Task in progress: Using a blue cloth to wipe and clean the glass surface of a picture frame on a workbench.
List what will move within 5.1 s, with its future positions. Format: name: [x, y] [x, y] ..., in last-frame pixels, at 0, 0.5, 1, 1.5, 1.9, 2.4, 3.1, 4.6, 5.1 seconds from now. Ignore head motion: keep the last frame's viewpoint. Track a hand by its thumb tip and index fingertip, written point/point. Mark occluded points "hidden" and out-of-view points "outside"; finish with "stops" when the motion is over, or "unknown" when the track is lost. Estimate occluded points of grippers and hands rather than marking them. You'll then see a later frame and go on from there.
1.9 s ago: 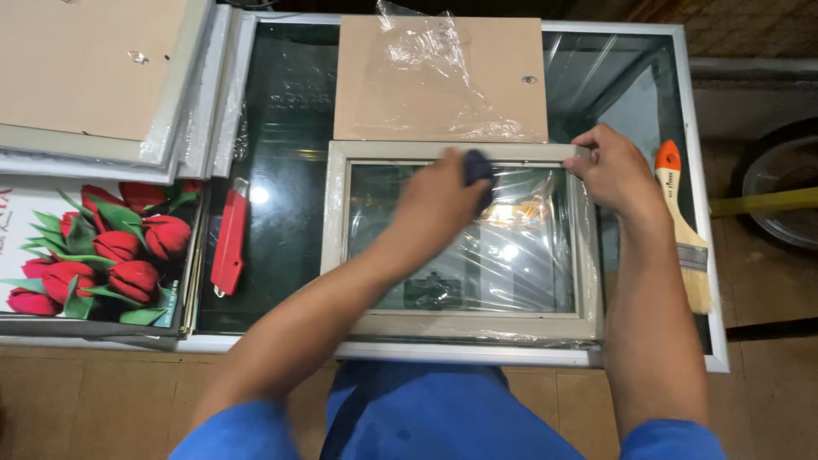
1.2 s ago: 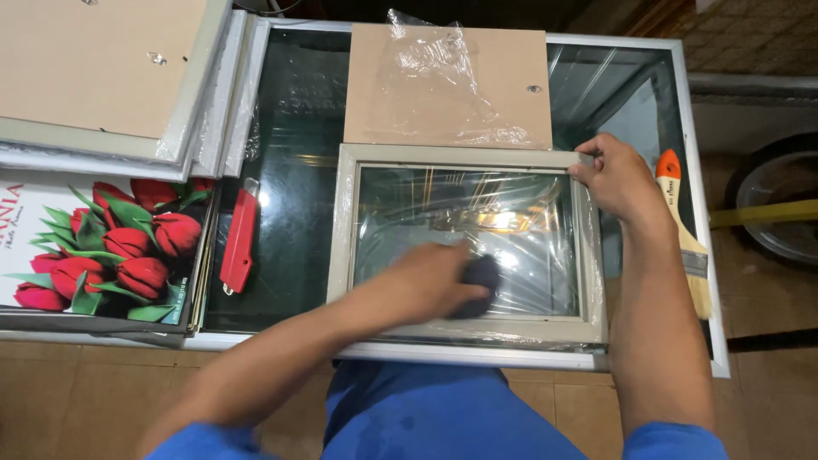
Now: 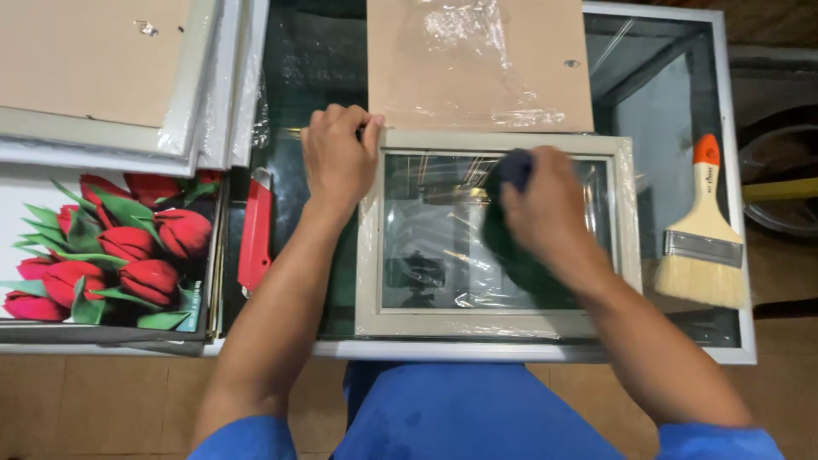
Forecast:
dark blue cloth: [514, 176] [529, 181] [393, 176] [588, 275] [421, 254] [607, 275] [614, 274] [608, 241] [460, 229]
left hand: [380, 121]/[369, 128] [383, 121]/[368, 131] [385, 120]/[370, 129] [383, 117]/[370, 130] [397, 124]/[375, 131] stops
right hand: [507, 192]/[529, 158] [527, 197]/[537, 166] [406, 205]/[396, 159] [621, 304]/[575, 259] [431, 276]/[396, 258] [647, 297]/[594, 279] [646, 301]/[603, 281] [636, 262]/[594, 250] [443, 231]/[442, 227]

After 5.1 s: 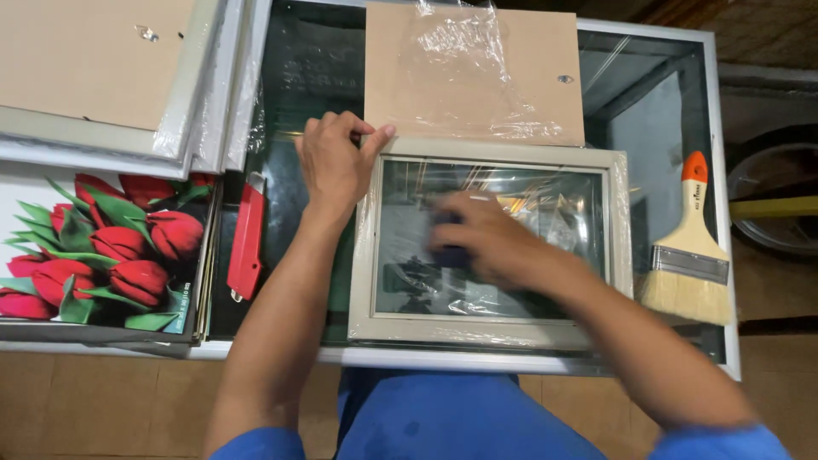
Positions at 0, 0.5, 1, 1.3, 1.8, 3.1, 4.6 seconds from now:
dark blue cloth: [449, 238] [421, 217] [587, 241] [406, 217] [554, 208] [573, 187] [378, 261]
right hand: [431, 239]/[432, 235] [446, 227]/[408, 226] [610, 261]/[573, 246] [429, 228]/[396, 212] [554, 231]/[570, 193] [566, 200]/[584, 183] [374, 284]/[381, 240]

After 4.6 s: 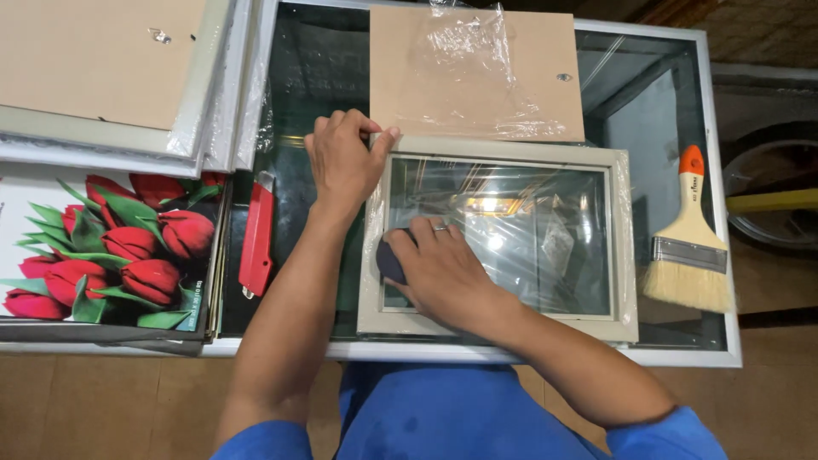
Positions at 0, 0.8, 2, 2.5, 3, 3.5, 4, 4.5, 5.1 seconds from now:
dark blue cloth: [392, 258] [430, 244] [433, 192] [585, 190] [466, 177] [453, 181] [594, 196] [431, 187] [389, 185]
right hand: [389, 281]/[396, 238] [437, 273]/[432, 225] [429, 208]/[453, 184] [575, 200]/[610, 189] [465, 191]/[482, 169] [451, 199]/[473, 179] [588, 207]/[612, 193] [426, 204]/[442, 179] [385, 206]/[409, 176]

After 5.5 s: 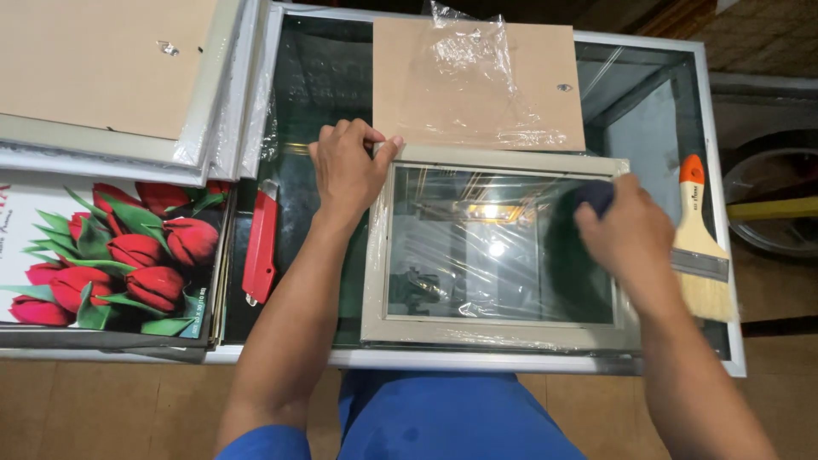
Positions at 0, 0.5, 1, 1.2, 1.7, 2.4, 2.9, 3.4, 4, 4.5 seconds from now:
dark blue cloth: [593, 198] [496, 196] [394, 197] [476, 200] [401, 198] [417, 196] [590, 193] [520, 191] [397, 184] [593, 264]
right hand: [588, 209]/[615, 196] [493, 214]/[511, 196] [394, 219]/[411, 186] [472, 216]/[489, 193] [402, 219]/[414, 187] [420, 216]/[429, 185] [584, 206]/[606, 193] [519, 209]/[534, 185] [405, 209]/[404, 166] [637, 297]/[584, 273]

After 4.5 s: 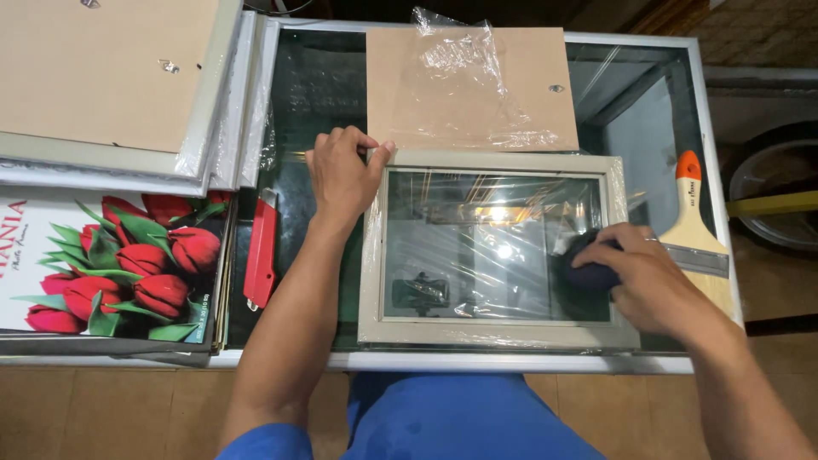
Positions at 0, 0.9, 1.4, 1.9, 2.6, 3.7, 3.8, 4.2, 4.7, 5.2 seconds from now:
dark blue cloth: [592, 261] [528, 260] [544, 273] [397, 256] [398, 241] [587, 215] [543, 212] [452, 215] [416, 204] [571, 210]
right hand: [637, 294]/[583, 270] [557, 285]/[515, 275] [599, 305]/[544, 297] [412, 267]/[391, 278] [420, 251]/[391, 256] [617, 239]/[576, 225] [576, 231]/[535, 216] [481, 223]/[441, 215] [436, 207]/[404, 200] [591, 235]/[560, 207]

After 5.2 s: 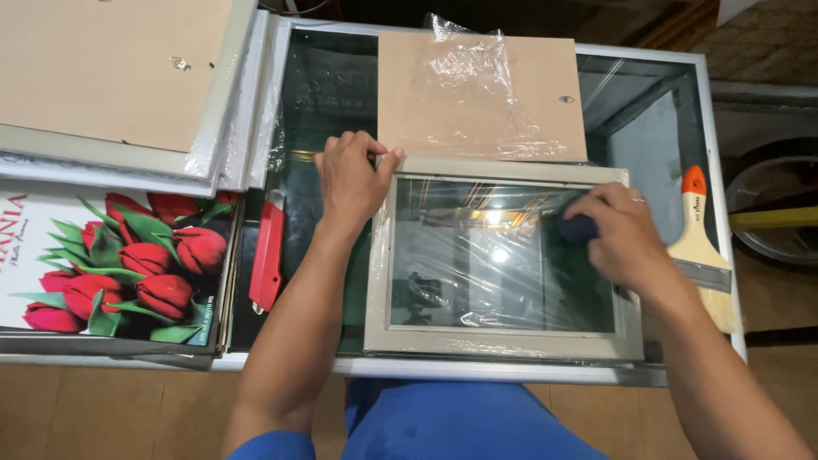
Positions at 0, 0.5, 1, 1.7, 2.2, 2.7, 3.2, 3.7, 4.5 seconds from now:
dark blue cloth: [579, 222] [474, 210] [427, 206] [493, 208] [594, 211] [425, 209] [453, 213] [406, 295] [415, 223]
right hand: [598, 247]/[569, 219] [489, 232]/[478, 192] [430, 230]/[441, 193] [485, 227]/[509, 209] [583, 224]/[615, 213] [424, 229]/[441, 204] [451, 232]/[458, 203] [431, 321]/[409, 278] [429, 239]/[415, 209]

